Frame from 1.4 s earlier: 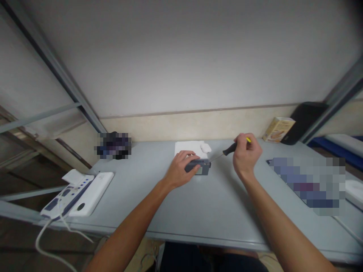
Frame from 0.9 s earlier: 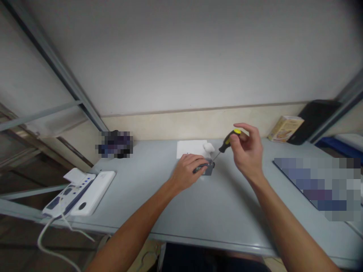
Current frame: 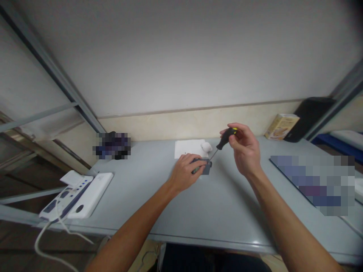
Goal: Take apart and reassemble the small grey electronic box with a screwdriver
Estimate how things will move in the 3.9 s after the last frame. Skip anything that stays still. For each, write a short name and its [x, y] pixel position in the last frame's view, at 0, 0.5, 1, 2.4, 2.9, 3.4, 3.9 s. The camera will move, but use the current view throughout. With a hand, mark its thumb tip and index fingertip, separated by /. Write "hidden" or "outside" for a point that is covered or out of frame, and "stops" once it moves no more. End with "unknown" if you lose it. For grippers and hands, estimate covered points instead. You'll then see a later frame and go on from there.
black and yellow screwdriver: [222, 144] [221, 144] [222, 145] [222, 138] [214, 142] [217, 141] [216, 146]
left hand: [204, 166]/[207, 164] [204, 167]/[206, 164] [206, 168]/[208, 162] [177, 146]/[179, 146] [181, 150]/[183, 150] [196, 165]/[197, 160] [197, 175]/[199, 161]
right hand: [227, 136]/[228, 126] [227, 135]/[228, 124] [223, 137]/[227, 125] [223, 135]/[237, 129] [217, 138]/[227, 132] [220, 137]/[230, 132] [218, 140]/[225, 134]

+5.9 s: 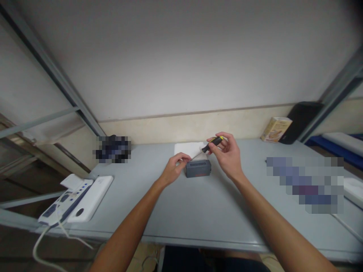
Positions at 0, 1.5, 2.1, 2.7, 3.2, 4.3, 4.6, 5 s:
black and yellow screwdriver: [208, 147] [207, 146] [215, 144] [225, 143] [225, 151] [206, 148] [208, 147] [209, 147]
left hand: [187, 161]/[191, 161] [188, 160]/[191, 162] [179, 154]/[180, 154] [195, 166]/[195, 159] [189, 160]/[192, 162] [185, 157]/[186, 157] [179, 154]/[181, 155] [176, 153]/[178, 153]
right hand: [209, 144]/[217, 136] [209, 144]/[217, 136] [218, 138]/[226, 135] [228, 137]/[235, 136] [226, 138]/[227, 136] [211, 142]/[214, 141] [212, 141]/[216, 141] [215, 140]/[218, 140]

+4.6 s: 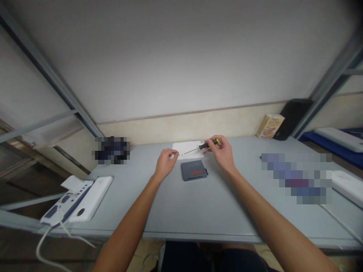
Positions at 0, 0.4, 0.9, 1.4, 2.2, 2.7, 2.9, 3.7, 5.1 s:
black and yellow screwdriver: [204, 146] [205, 145] [222, 154] [210, 175] [209, 174] [212, 151] [210, 154] [208, 154] [205, 153]
grey box cover: hidden hidden hidden hidden [202, 171] [213, 165] stops
left hand: [177, 154]/[178, 154] [173, 153]/[176, 153] [197, 181]/[198, 164] [196, 179]/[199, 164] [194, 181]/[196, 159] [196, 179]/[198, 163] [201, 177]/[201, 161] [201, 177]/[201, 164] [200, 177]/[198, 172]
right hand: [207, 140]/[211, 140] [210, 139]/[213, 139] [219, 140]/[218, 141] [201, 158]/[205, 164] [195, 154]/[195, 160] [217, 136]/[215, 142] [212, 139]/[212, 143] [209, 142]/[210, 144] [208, 142]/[204, 146]

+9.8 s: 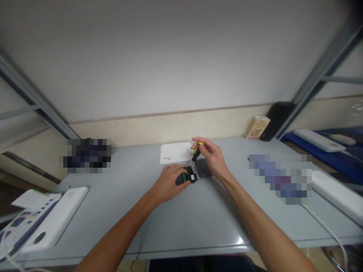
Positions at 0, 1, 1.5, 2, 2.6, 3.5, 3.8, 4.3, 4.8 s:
left hand: [189, 182]/[189, 175] [188, 182]/[188, 173] [189, 182]/[188, 173] [191, 182]/[192, 168] [191, 181]/[192, 169] [190, 181]/[187, 172] stops

